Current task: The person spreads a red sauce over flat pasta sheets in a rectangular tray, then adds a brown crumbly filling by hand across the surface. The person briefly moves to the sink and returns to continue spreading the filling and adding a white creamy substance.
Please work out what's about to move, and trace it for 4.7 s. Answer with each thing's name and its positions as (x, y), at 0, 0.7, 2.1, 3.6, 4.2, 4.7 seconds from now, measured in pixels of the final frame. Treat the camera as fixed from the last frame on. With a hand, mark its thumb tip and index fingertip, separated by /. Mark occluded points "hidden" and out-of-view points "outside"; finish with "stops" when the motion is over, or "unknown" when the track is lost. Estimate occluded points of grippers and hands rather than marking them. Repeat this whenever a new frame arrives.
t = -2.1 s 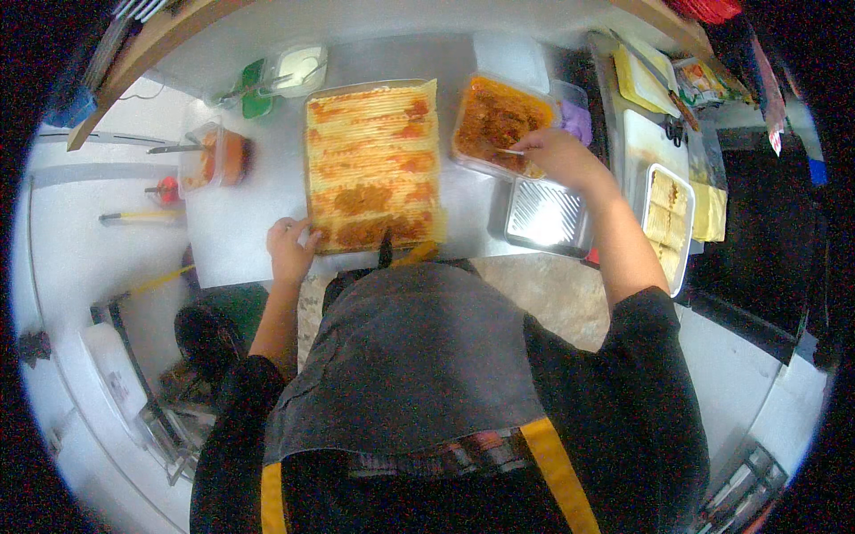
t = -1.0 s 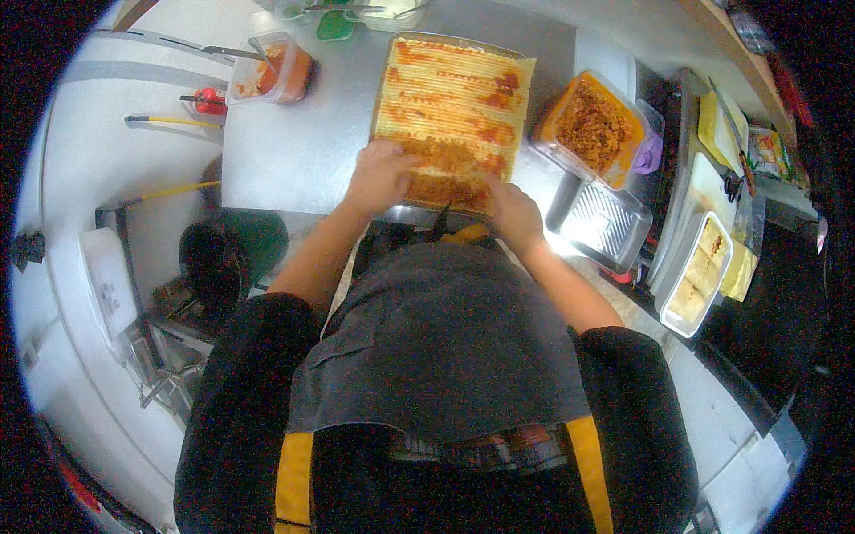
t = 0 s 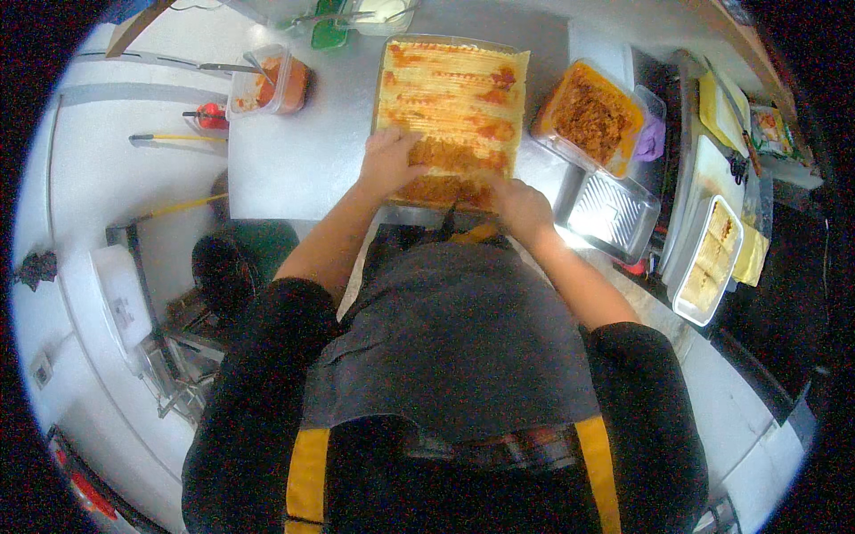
metal spoon: (478, 184) (590, 142) (596, 148) (456, 122) stops
left hand: (420, 166)/(417, 138) (456, 145)/(448, 113) (553, 141)/(539, 88) (417, 137)/(429, 118) (418, 135)/(428, 111) (421, 133)/(431, 105)
right hand: (505, 198)/(491, 176) (612, 177)/(604, 159) (611, 158)/(597, 149) (478, 135)/(470, 123) stops

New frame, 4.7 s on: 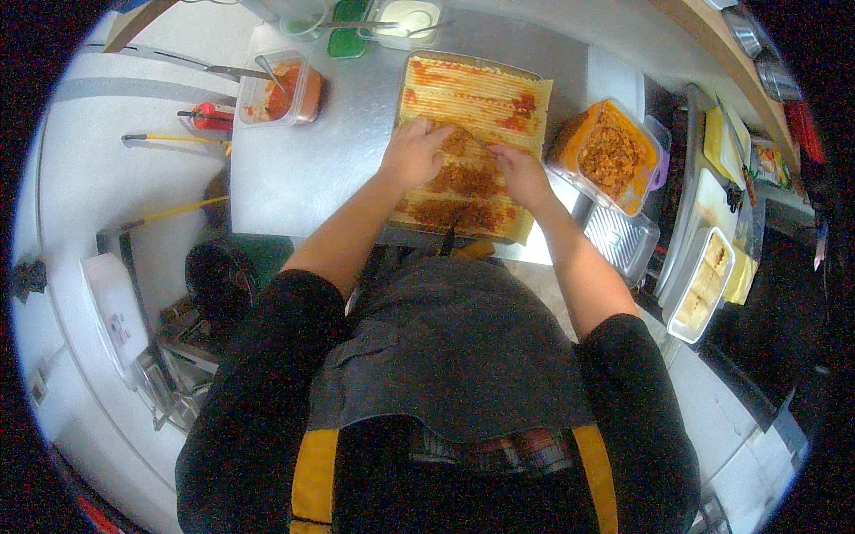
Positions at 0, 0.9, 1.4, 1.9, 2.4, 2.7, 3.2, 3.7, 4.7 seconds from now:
metal spoon: (481, 146) (484, 145) (486, 143) (488, 158) (488, 152) (471, 154) (491, 159) (635, 178) (614, 180)
left hand: (439, 156)/(451, 127) (447, 163)/(457, 136) (444, 160)/(444, 135) (453, 154)/(452, 129) (423, 144)/(423, 125) (425, 143)/(427, 124) (463, 157)/(459, 130) (525, 164)/(523, 122) (524, 158)/(526, 119)
right hand: (498, 160)/(492, 149) (504, 160)/(496, 147) (509, 160)/(501, 146) (516, 182)/(507, 166) (516, 182)/(507, 164) (503, 179)/(492, 162) (521, 190)/(512, 172) (650, 206)/(645, 192) (631, 198)/(619, 186)

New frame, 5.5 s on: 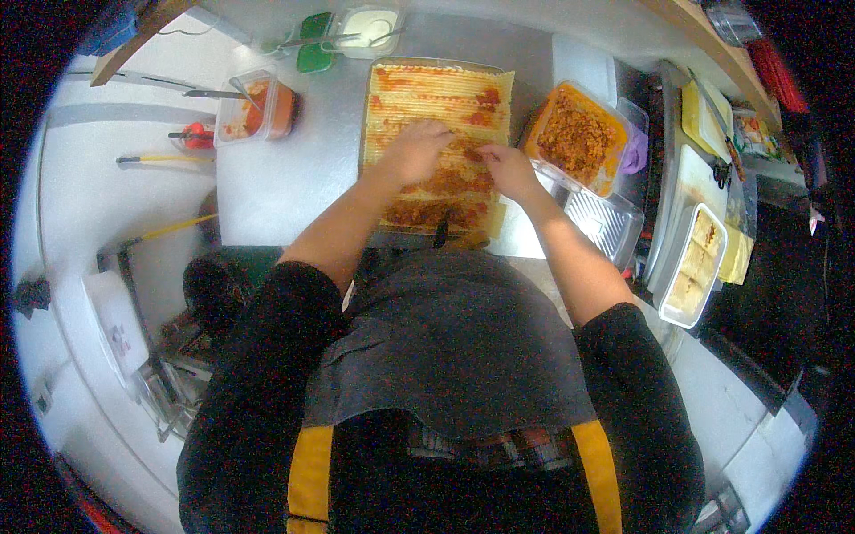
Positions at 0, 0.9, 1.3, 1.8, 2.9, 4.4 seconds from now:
metal spoon: (469, 148) (462, 153) (448, 148) (458, 152) (567, 160) (479, 172)
left hand: (433, 154)/(451, 135) (408, 146)/(406, 130) (416, 143)/(404, 138) (397, 142)/(392, 134) (532, 157)/(530, 116) (419, 151)/(418, 137)
right hand: (486, 156)/(480, 152) (491, 176)/(481, 158) (479, 170)/(469, 156) (491, 179)/(481, 161) (584, 166)/(575, 164) (501, 194)/(495, 186)

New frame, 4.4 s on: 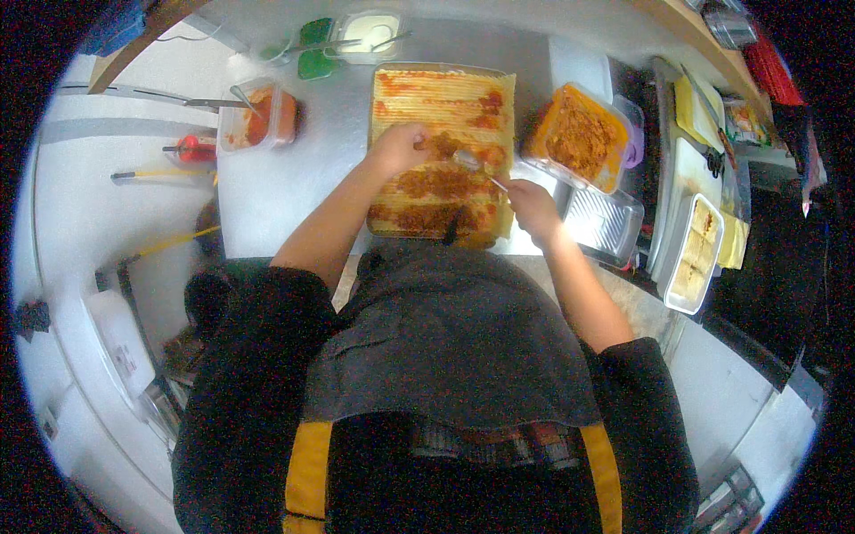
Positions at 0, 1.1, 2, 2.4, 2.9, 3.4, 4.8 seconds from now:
metal spoon: (485, 174) (440, 191) (558, 191) (602, 171) (593, 164) (591, 155) (470, 156)
left hand: (424, 155)/(422, 141) (398, 173)/(398, 162) (412, 158)/(420, 147) (409, 160)/(414, 144) (394, 174)/(394, 155) (388, 150)/(389, 131) (435, 153)/(448, 139)
right hand: (508, 194)/(501, 187) (470, 209)/(460, 193) (576, 226)/(573, 207) (618, 185)/(611, 176) (612, 169)/(603, 164) (608, 159)/(598, 154) (484, 161)/(480, 161)

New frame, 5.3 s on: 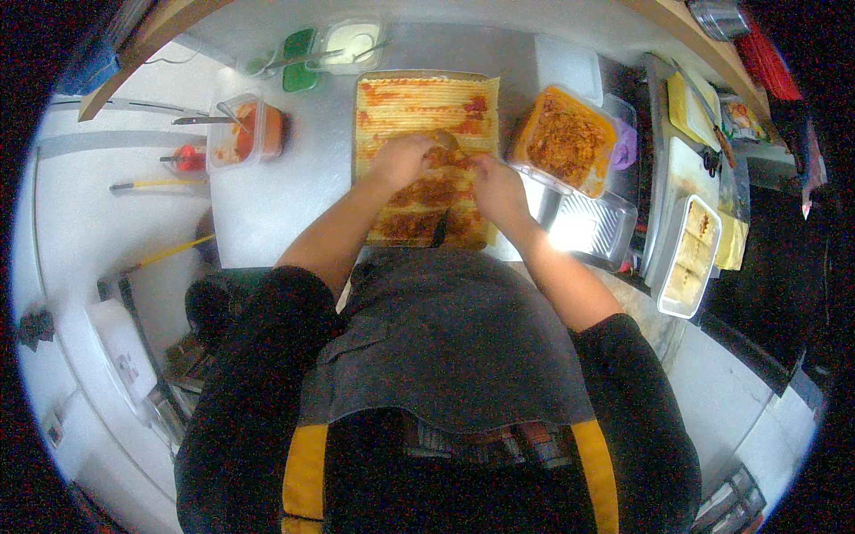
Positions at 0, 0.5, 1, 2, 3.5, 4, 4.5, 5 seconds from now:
metal spoon: (460, 152) (486, 178) (478, 179) (587, 164) (597, 153) (450, 120) stops
left hand: (425, 161)/(429, 149) (431, 156)/(430, 148) (407, 124)/(400, 115) (441, 126)/(437, 103) (423, 162)/(423, 137) (400, 123)/(412, 100) (405, 133)/(412, 117) (400, 127)/(402, 111)
right hand: (481, 170)/(476, 164) (510, 200)/(503, 190) (497, 204)/(491, 185) (603, 196)/(600, 182) (610, 163)/(598, 157) (463, 121)/(459, 119) stops

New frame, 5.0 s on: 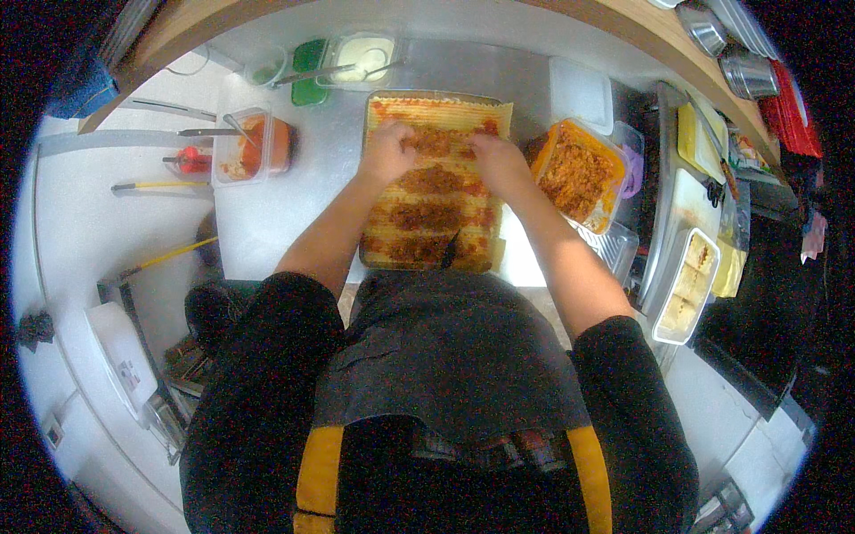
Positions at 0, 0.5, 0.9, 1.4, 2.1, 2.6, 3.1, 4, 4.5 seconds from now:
metal spoon: (458, 143) (470, 152) (481, 154) (483, 154) (474, 153) (469, 163) (478, 161) (607, 203) (588, 202)
left hand: (409, 148)/(412, 131) (432, 150)/(438, 130) (442, 153)/(449, 135) (437, 152)/(442, 135) (446, 159)/(455, 143) (408, 152)/(411, 129) (437, 158)/(429, 134) (497, 176)/(498, 144) (543, 202)/(550, 159)
right hand: (477, 151)/(470, 142) (485, 158)/(481, 151) (497, 156)/(492, 154) (503, 165)/(498, 158) (495, 171)/(489, 159) (495, 187)/(488, 169) (502, 189)/(495, 171) (624, 217)/(618, 210) (600, 204)/(593, 200)

